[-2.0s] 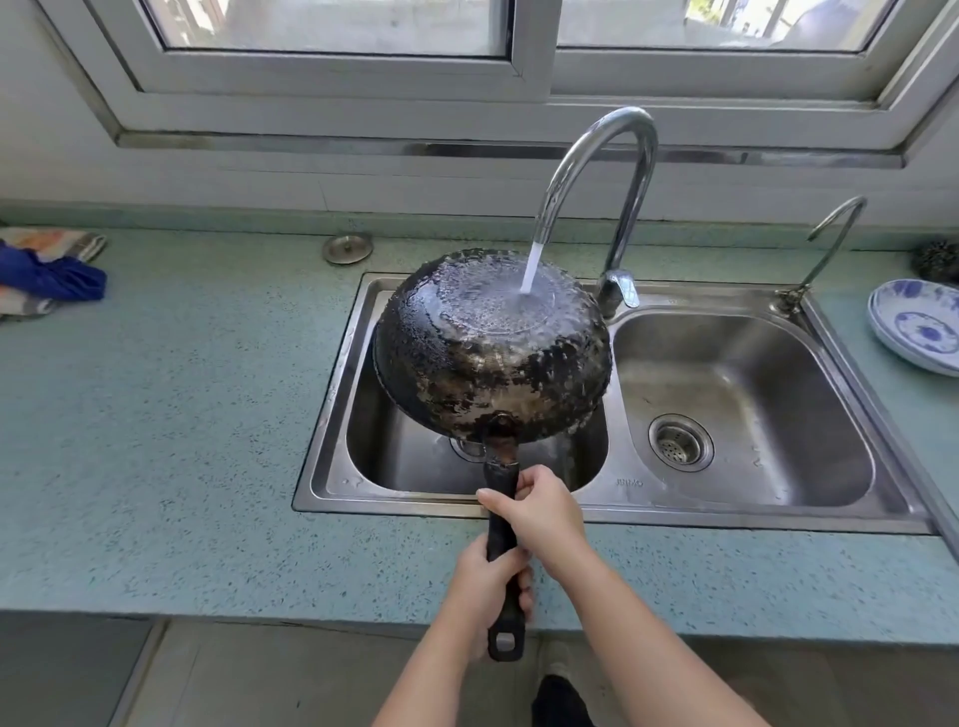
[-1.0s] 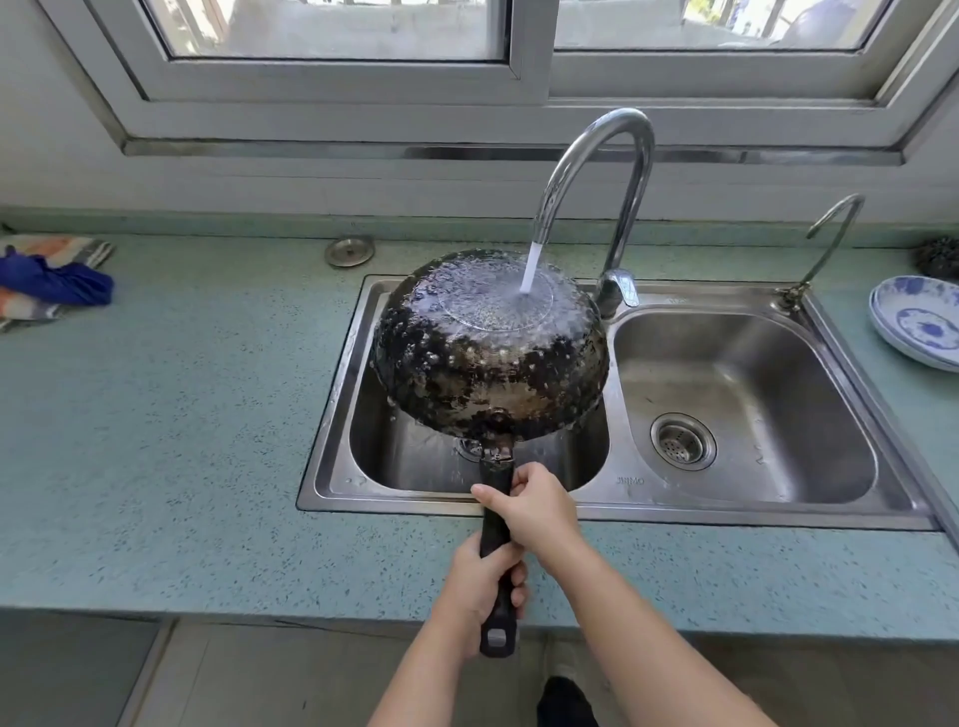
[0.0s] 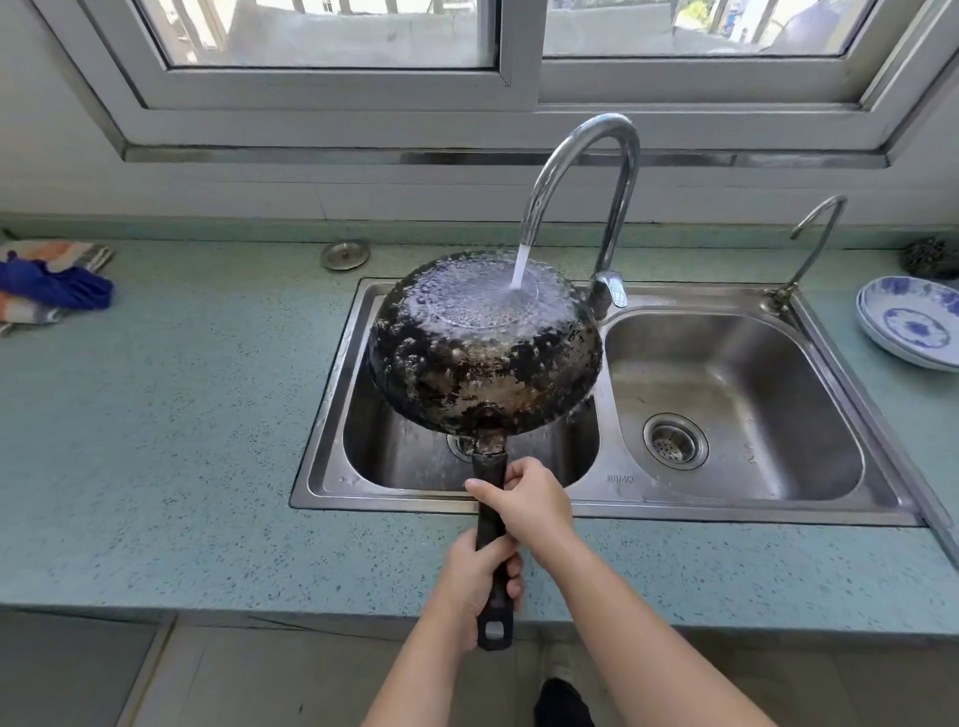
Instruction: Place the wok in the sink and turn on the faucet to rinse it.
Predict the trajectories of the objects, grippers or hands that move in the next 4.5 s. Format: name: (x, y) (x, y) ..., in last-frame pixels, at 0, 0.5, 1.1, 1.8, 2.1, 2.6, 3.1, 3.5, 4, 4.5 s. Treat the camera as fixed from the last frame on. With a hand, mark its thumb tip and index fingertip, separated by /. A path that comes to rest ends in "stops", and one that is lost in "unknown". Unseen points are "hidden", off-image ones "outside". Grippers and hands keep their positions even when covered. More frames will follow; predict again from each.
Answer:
black wok with long handle: (485, 346) (484, 346) (456, 349) (491, 342) (472, 347) (463, 359) (462, 374) stops
left hand: (521, 540)/(512, 546) (514, 543)/(505, 550) (486, 546)/(479, 553) (457, 556)/(458, 544) (444, 561)/(447, 552) (462, 549)/(453, 524) (485, 550)/(458, 545) (496, 554)/(463, 551) (493, 561)/(466, 553) (510, 515)/(476, 472)
right hand: (465, 476)/(499, 478) (462, 477)/(498, 477) (444, 480)/(473, 482) (447, 480)/(446, 494) (445, 487)/(433, 499) (453, 491)/(432, 512) (463, 517)/(460, 531) (468, 518)/(470, 510) (471, 534)/(473, 515) (530, 477)/(531, 461)

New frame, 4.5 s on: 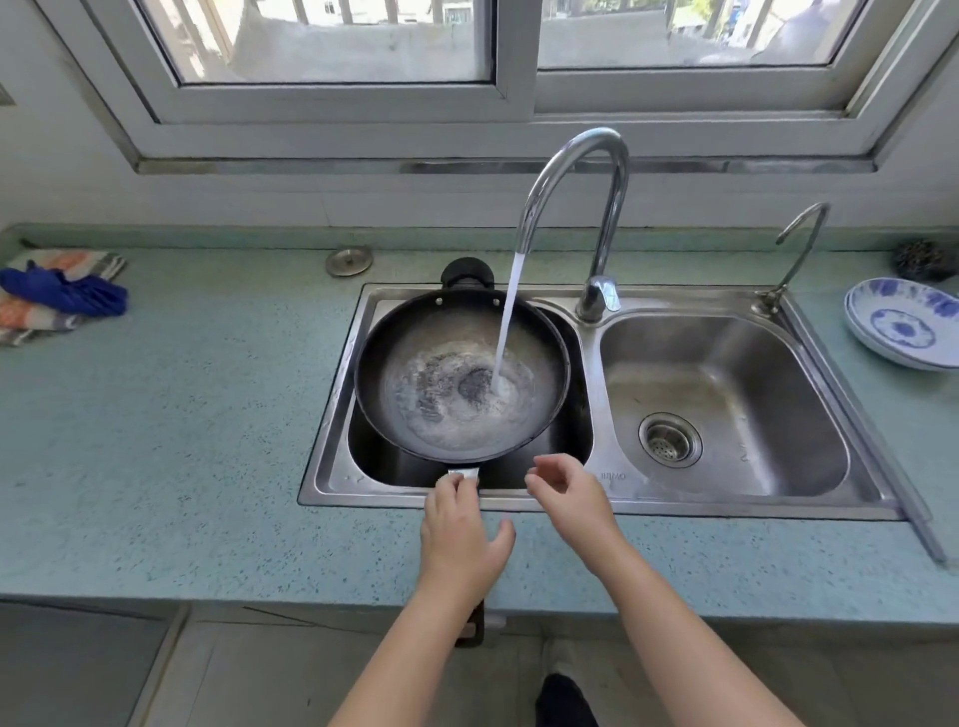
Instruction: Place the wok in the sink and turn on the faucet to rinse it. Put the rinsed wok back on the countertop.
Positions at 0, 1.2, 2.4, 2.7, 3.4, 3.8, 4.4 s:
black wok with long handle: (463, 376) (462, 376) (462, 376) (462, 376) (458, 377) (458, 378) (445, 368)
left hand: (507, 509)/(475, 469) (599, 371)/(589, 338) (495, 466)/(481, 423) (479, 524)/(460, 480) (492, 572)/(470, 530) (492, 567)/(486, 536) (465, 567)/(453, 521)
right hand: (525, 474)/(527, 459) (609, 369)/(610, 322) (535, 432)/(549, 401) (501, 491)/(513, 462) (457, 535)/(469, 513) (454, 534)/(462, 512) (427, 529)/(434, 520)

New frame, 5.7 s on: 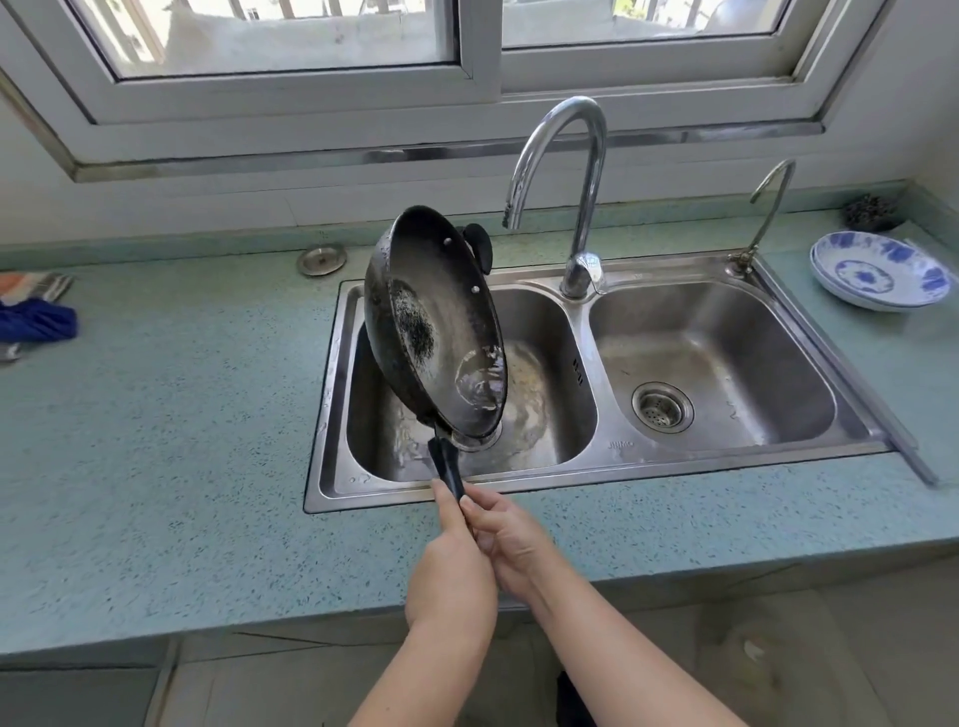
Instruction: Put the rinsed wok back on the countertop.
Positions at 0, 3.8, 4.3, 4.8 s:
black wok with long handle: (435, 327) (446, 364) (469, 342) (478, 339)
left hand: (462, 534)/(424, 470) (473, 566)/(481, 538) (497, 549)/(496, 528) (509, 565)/(497, 555)

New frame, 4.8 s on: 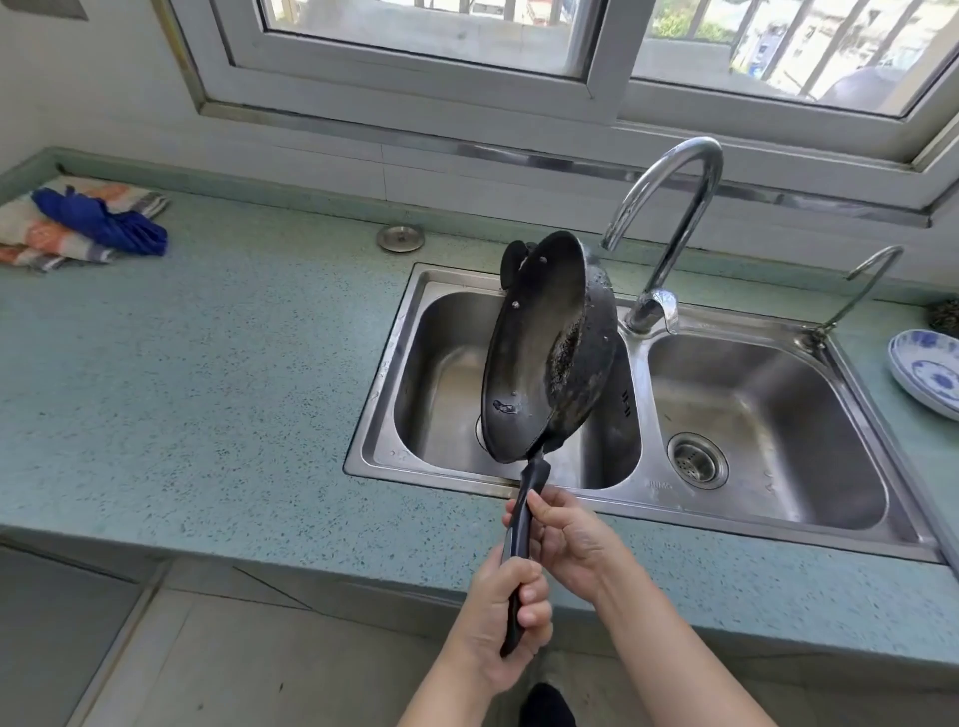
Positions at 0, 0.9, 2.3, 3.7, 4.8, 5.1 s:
black wok with long handle: (548, 348) (536, 348) (522, 372) (518, 386) (379, 318) (221, 390)
left hand: (545, 574)/(534, 561) (540, 599)/(506, 612) (500, 592)/(505, 564) (519, 593)/(511, 569) (475, 540)/(452, 520) (382, 633)/(354, 594)
right hand: (511, 497)/(519, 494) (506, 501)/(521, 500) (484, 507)/(479, 511) (465, 518)/(474, 522) (394, 503)/(398, 503) (280, 603)/(293, 607)

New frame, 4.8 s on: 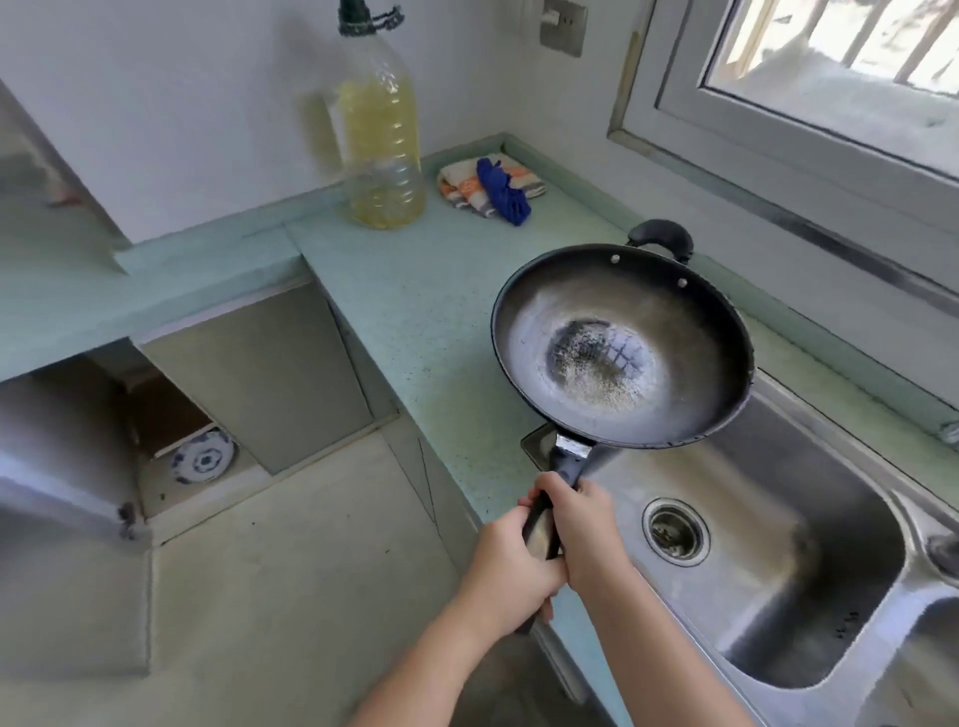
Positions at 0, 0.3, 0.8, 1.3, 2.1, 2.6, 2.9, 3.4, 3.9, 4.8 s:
black wok with long handle: (622, 348) (487, 330) (110, 410) outside outside outside outside outside outside outside
left hand: (569, 564)/(564, 536) (465, 553)/(468, 513) (142, 678)/(88, 627) outside outside outside outside outside outside outside
right hand: (534, 487)/(537, 490) (430, 480)/(433, 489) (125, 593)/(114, 607) outside outside outside outside outside outside outside

